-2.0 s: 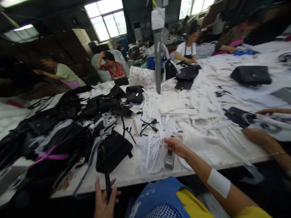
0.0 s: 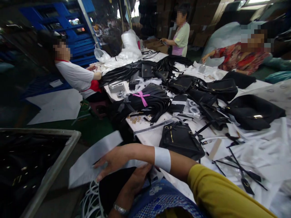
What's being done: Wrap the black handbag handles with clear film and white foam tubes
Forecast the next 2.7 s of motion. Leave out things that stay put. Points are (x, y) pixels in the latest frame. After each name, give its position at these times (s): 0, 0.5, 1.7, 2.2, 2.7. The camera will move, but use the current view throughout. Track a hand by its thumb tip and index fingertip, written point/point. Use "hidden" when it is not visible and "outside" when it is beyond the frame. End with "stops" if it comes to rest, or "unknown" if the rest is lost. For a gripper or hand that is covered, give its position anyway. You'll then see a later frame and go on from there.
black handbag with gold zipper and long straps: (181, 141) (179, 141) (185, 147) (183, 148) (183, 148)
translucent film sleeve: (100, 157) (119, 190) (139, 164) (141, 160) (133, 158)
left hand: (152, 162)/(157, 168) (119, 191)/(122, 197) (130, 155)/(134, 148) (142, 158)/(143, 154) (134, 155)/(135, 154)
right hand: (100, 173)/(96, 164) (153, 156)/(155, 161) (146, 161)/(146, 162) (151, 153)/(147, 153) (153, 160)/(147, 163)

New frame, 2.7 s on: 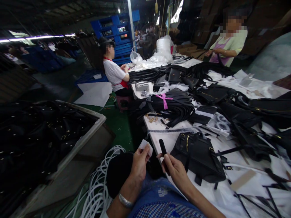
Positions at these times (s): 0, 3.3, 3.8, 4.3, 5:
black handbag with gold zipper and long straps: (198, 156) (207, 147) (203, 144) (201, 152) (199, 158)
translucent film sleeve: (146, 148) hidden hidden (180, 144) (191, 138)
right hand: (165, 156)/(158, 158) (173, 155)/(165, 146) (185, 152)/(175, 141) (191, 145)/(183, 137) (197, 140)/(192, 131)

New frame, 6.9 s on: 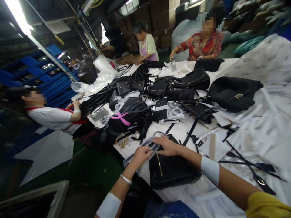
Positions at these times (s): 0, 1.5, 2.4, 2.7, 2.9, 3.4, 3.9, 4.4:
black handbag with gold zipper and long straps: (174, 165) (168, 166) (161, 179) (164, 184) (161, 185) (158, 192) (159, 182) (168, 174)
translucent film sleeve: (154, 148) (157, 175) (149, 178) (145, 170) (140, 185) (134, 193) (134, 197) (145, 174)
left hand: (154, 151)/(152, 155) (146, 210)/(155, 208) (143, 210)/(148, 203) (130, 207)/(131, 189) (131, 217)/(138, 199) (133, 192)/(141, 196) (121, 160)/(127, 159) (152, 203)/(157, 199)
right hand: (159, 150)/(152, 143) (164, 141)/(161, 141) (157, 147)/(155, 146) (140, 175)/(136, 169) (135, 175)/(133, 171) (126, 183)/(123, 183) (131, 200)/(131, 197) (146, 181)/(143, 181)

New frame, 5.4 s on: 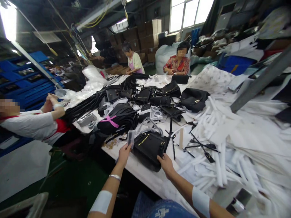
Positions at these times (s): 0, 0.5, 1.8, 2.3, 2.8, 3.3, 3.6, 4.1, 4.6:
black handbag with gold zipper and long straps: (150, 149) (143, 140) stops
translucent film sleeve: (133, 136) hidden (165, 190) (175, 178) (176, 175) (177, 168) (177, 172) (180, 174) (180, 168)
right hand: (159, 155)/(159, 154) (140, 151)/(142, 153) (181, 172)/(180, 169) (148, 176)/(148, 177) (150, 174)/(149, 174) (159, 169)/(159, 171) (158, 170)/(159, 172) (157, 170)/(158, 173) (157, 172)/(157, 172)

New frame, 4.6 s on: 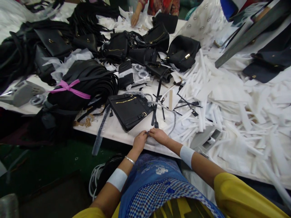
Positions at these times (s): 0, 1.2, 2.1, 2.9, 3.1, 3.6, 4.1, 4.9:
translucent film sleeve: (172, 127) (170, 127) (171, 126) (170, 123) (170, 123) (170, 125) (169, 125) (161, 121)
left hand: (147, 137)/(150, 136) (144, 136)/(146, 135) (146, 135)/(145, 132) (147, 134)/(147, 130) (147, 134)/(146, 132) (147, 134)/(146, 133) (149, 135)/(150, 131) (149, 133)/(151, 133)

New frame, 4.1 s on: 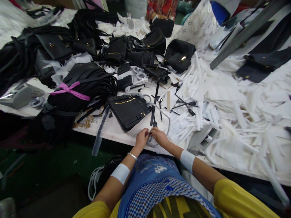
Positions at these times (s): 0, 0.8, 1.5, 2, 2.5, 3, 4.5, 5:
black handbag with gold zipper and long straps: (130, 111) (130, 111) (129, 111) (129, 111) (130, 111) (135, 112) (141, 116) (136, 115)
translucent film sleeve: (167, 124) (159, 121) (155, 116) (153, 115) (153, 112) (159, 124) (160, 124) (155, 121)
left hand: (148, 135)/(149, 130) (148, 133)/(150, 132) (147, 132)/(149, 130) (146, 132)/(148, 133) (148, 139)/(151, 138) (158, 144)/(156, 147) (161, 141)/(161, 138) (153, 126)/(153, 129)
right hand: (152, 135)/(149, 134) (152, 133)/(152, 133) (151, 131)/(152, 132) (150, 132)/(150, 132) (150, 132)/(150, 131) (165, 143)/(163, 147) (166, 133)/(164, 138) (156, 136)/(154, 138)

